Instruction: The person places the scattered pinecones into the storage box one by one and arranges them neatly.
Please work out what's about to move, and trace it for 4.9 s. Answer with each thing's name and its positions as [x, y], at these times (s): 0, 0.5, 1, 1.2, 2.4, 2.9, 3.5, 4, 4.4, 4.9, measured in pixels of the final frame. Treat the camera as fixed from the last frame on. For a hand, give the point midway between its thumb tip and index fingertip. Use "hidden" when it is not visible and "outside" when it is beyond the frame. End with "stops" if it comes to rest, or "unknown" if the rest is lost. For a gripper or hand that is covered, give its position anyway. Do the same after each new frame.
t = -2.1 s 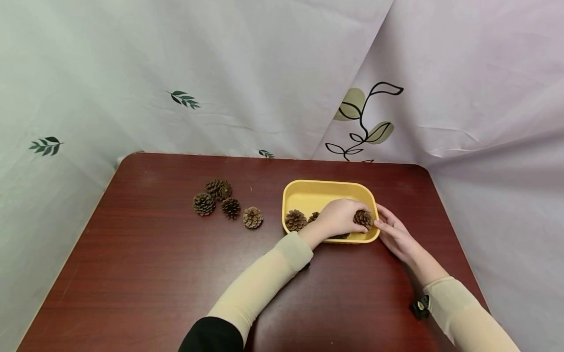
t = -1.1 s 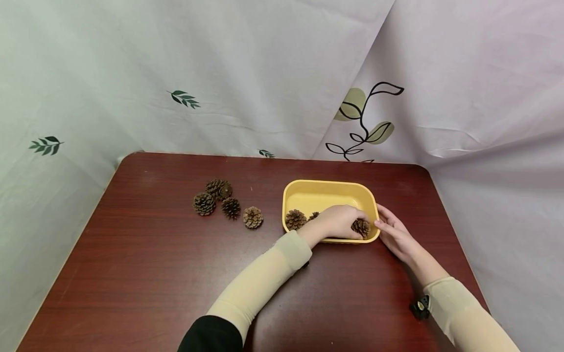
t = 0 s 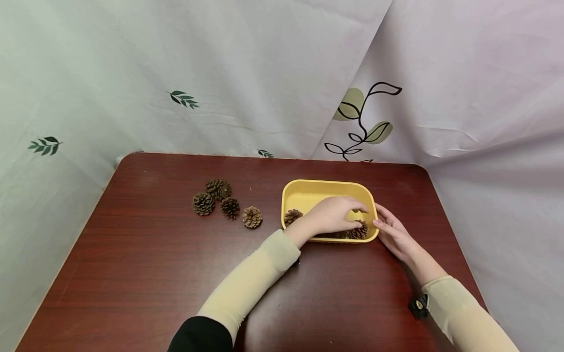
light brown pinecone: [252, 218] [252, 218] [252, 218] [252, 218] [252, 218] [252, 217] [251, 219] [257, 206] [267, 195] [285, 188]
left hand: [364, 220] [337, 210] [304, 202] [293, 201] [247, 212] [250, 216] [248, 216] [253, 205] [264, 193] [283, 186]

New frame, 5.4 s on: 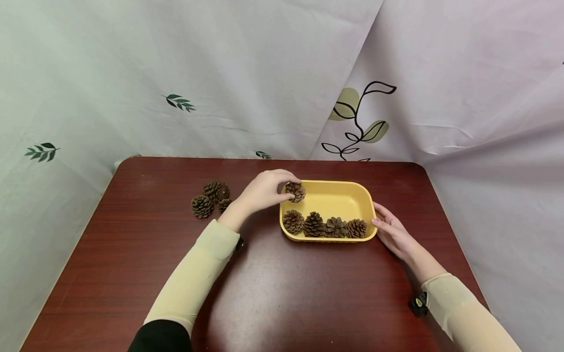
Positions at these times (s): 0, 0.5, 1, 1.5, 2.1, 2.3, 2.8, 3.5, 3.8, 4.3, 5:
light brown pinecone: [295, 192] [297, 196] [295, 203] stops
left hand: [294, 189] [297, 195] [296, 201] [295, 204] [295, 204] [293, 202] [278, 194] [243, 194] [233, 201] [227, 209] [225, 214]

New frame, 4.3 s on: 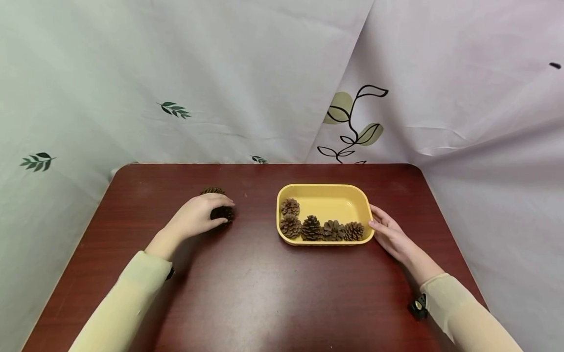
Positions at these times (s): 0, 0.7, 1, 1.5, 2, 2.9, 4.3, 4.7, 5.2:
small reddish-brown pinecone: [225, 214] [224, 216] [224, 216] [226, 214] [234, 207] [267, 192] [309, 200] [310, 204] [308, 207]
left hand: [224, 214] [222, 219] [222, 218] [223, 215] [231, 209] [266, 191] [310, 201] [311, 205] [310, 207]

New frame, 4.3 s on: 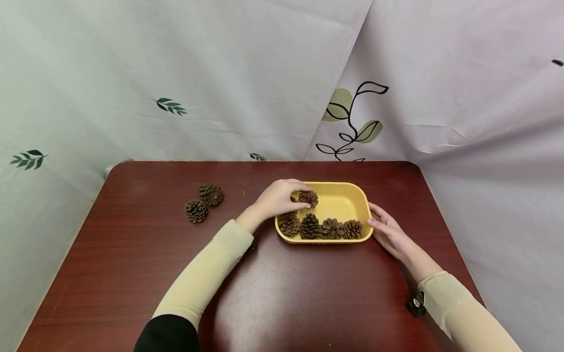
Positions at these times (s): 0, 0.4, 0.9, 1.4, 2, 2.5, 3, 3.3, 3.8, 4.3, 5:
left hand: [308, 199] [310, 203] [309, 206] [307, 207] [306, 201] [290, 196] [260, 193] [242, 194] [209, 200] [188, 204] [186, 207]

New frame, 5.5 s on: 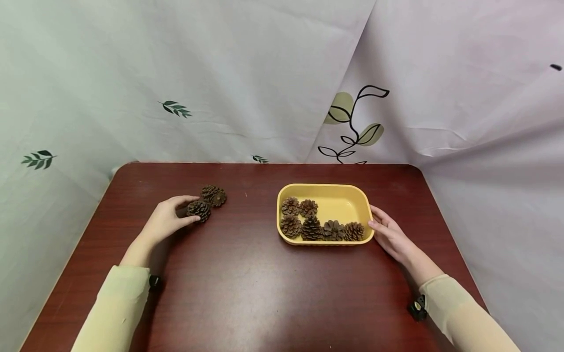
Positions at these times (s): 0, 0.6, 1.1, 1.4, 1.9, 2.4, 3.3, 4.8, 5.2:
dark round pinecone: [199, 210] [204, 208] [220, 202] [236, 198] [264, 189] [290, 187] [331, 197] [327, 208] [327, 209]
left hand: [192, 209] [196, 206] [216, 202] [232, 197] [260, 188] [288, 185] [332, 195] [330, 209] [330, 210]

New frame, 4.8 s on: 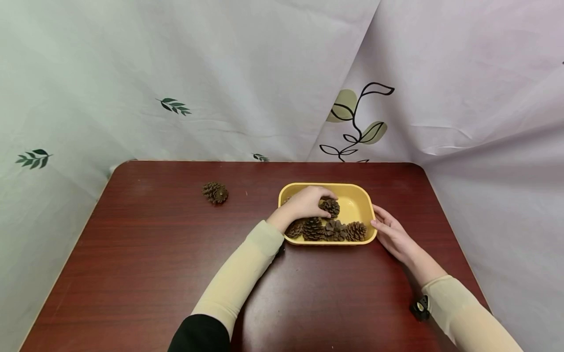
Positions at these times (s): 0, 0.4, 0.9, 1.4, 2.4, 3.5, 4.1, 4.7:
left hand: [332, 208] [332, 209] [332, 209] [332, 206] [293, 185] [230, 180] [208, 184] [202, 185]

